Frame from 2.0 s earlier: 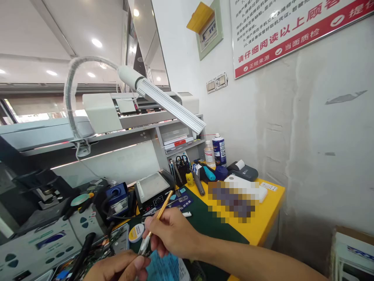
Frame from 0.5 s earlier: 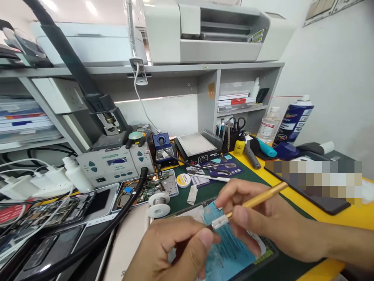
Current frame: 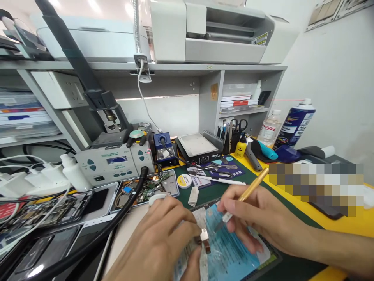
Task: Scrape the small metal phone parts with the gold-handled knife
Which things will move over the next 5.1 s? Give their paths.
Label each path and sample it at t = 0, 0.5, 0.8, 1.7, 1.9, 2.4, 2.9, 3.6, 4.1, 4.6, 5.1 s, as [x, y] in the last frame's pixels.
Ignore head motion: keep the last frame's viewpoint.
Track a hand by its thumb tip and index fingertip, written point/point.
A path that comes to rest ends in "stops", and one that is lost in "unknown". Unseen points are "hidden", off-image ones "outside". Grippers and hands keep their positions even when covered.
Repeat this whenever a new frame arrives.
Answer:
gold-handled knife: [243, 198] [237, 206] [238, 204] [233, 203] [234, 201] [234, 203] [235, 202] [236, 203] [242, 216] stops
left hand: [190, 240]/[201, 241] [195, 241]/[195, 247] [196, 240]/[196, 249] [195, 237]/[194, 251] [195, 238]/[193, 253] [198, 239]/[194, 254] [197, 240]/[194, 257] [198, 239]/[194, 257] [195, 239]/[196, 255] [196, 240]/[196, 257] [197, 238]/[197, 254]
right hand: [222, 200]/[222, 215] [210, 222]/[219, 225] [211, 225]/[214, 224] [211, 227]/[212, 224] [211, 227]/[212, 224] [212, 227]/[213, 224] [212, 230]/[214, 226] [216, 234]/[216, 231] [218, 246]/[212, 243] [217, 246]/[205, 243] [218, 245]/[208, 243]

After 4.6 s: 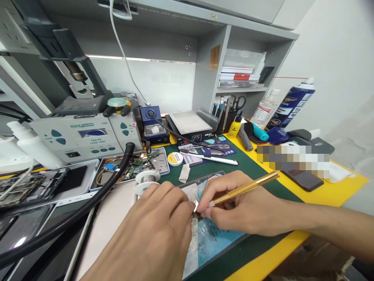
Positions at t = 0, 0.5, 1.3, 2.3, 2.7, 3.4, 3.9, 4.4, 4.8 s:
left hand: [188, 214]/[187, 230] [189, 212]/[188, 227] [188, 210]/[187, 216] [192, 212]/[185, 224] [192, 210]/[186, 224] stops
right hand: [209, 218]/[197, 217] [210, 218]/[200, 216] [209, 214]/[206, 213] [201, 207]/[196, 210] [203, 210]/[198, 212] [202, 208]/[200, 206] [203, 207]/[199, 206] [204, 207]/[200, 204] [204, 207]/[201, 203]

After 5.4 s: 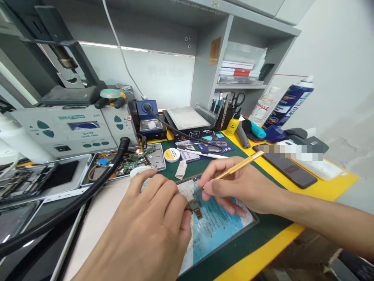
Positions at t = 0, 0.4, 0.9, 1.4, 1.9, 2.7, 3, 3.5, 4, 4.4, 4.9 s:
gold-handled knife: [230, 172] [232, 178] [231, 177] [228, 175] [227, 175] [234, 172] [233, 171] [232, 172] [232, 173] [274, 146] [260, 145]
left hand: [190, 206]/[185, 217] [190, 207]/[182, 221] [191, 208]/[184, 219] [192, 208]/[184, 219] [193, 208]/[186, 217] [196, 209]/[190, 207] [193, 210]/[190, 212] [192, 205]/[192, 213] [190, 209]/[192, 211] [189, 211]/[197, 205] [183, 202]/[192, 193]
right hand: [205, 191]/[202, 189] [203, 202]/[200, 199] [202, 200]/[199, 198] [198, 194]/[203, 195] [205, 193]/[209, 193] [205, 196]/[209, 192] [204, 195]/[208, 191] [205, 196]/[209, 193] [208, 197]/[208, 193] [230, 153]/[238, 159] [229, 150]/[232, 154]

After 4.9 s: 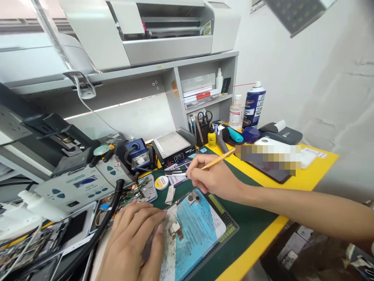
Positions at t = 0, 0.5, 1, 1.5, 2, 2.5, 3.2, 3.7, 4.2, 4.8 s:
gold-handled knife: [213, 163] [202, 173] [201, 173] [207, 192] [209, 199] [208, 198] [212, 187] [212, 187] [213, 182] [214, 183]
left hand: [162, 228]/[169, 218] [130, 215]/[142, 208] [132, 215]/[144, 211] [126, 219]/[136, 213] [134, 246]/[143, 220] [139, 246]/[146, 222] [140, 246]/[145, 221] stops
right hand: [190, 174]/[192, 178] [188, 183]/[190, 186] [186, 183]/[186, 189] [189, 206]/[183, 198] [194, 210]/[185, 202] [194, 207]/[185, 200] [182, 188]/[181, 191] [183, 189]/[181, 191] [182, 184]/[181, 186] [181, 187]/[180, 187]

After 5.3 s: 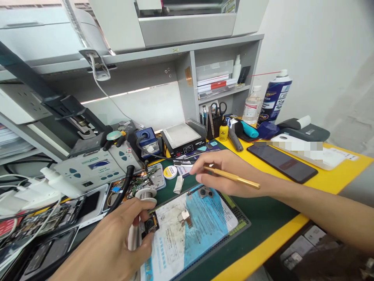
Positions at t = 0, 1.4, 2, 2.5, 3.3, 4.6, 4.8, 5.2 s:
gold-handled knife: [227, 176] [222, 189] [231, 183] [233, 187] [228, 198] [223, 197] [223, 197] [232, 205]
small silver phone part with brown flex cable: [186, 216] [186, 216] [185, 218] [184, 218] [177, 210] [184, 219] [185, 220] [185, 216]
left hand: [151, 228]/[155, 207] [154, 227]/[157, 207] [183, 228]/[187, 219] [188, 222]/[178, 222] [176, 217]/[177, 206] [178, 227]/[182, 209] [179, 226]/[182, 210] [178, 220]/[186, 214]
right hand: [199, 180]/[193, 179] [209, 202]/[200, 189] [191, 188]/[197, 195] [192, 186]/[197, 197] [193, 212]/[186, 204] [184, 223]/[201, 235] [182, 223]/[201, 236] [190, 218]/[199, 227]

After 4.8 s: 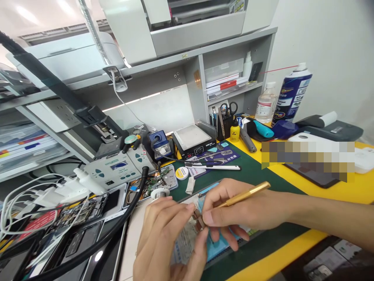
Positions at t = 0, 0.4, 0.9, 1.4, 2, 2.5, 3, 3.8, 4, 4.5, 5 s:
gold-handled knife: [236, 200] [246, 208] [255, 225] [275, 203] [273, 216] [279, 228] [274, 218] [277, 219] [279, 225] [273, 226] [255, 200]
left hand: [193, 225]/[196, 211] [192, 220]/[199, 214] [191, 224]/[200, 223] [190, 222]/[201, 220] [194, 223]/[198, 225] [194, 225]/[197, 227] [190, 226]/[197, 228] [194, 225]/[197, 229] [195, 226]/[198, 228] [195, 222]/[198, 223] [200, 225]/[202, 224]
right hand: [197, 222]/[215, 236] [204, 218]/[212, 227] [208, 224]/[209, 228] [216, 196]/[210, 201] [220, 225]/[221, 219] [221, 224]/[220, 225] [220, 222]/[224, 222] [221, 224]/[224, 220] [220, 223]/[223, 223] [218, 226]/[217, 223] [218, 222]/[217, 216]

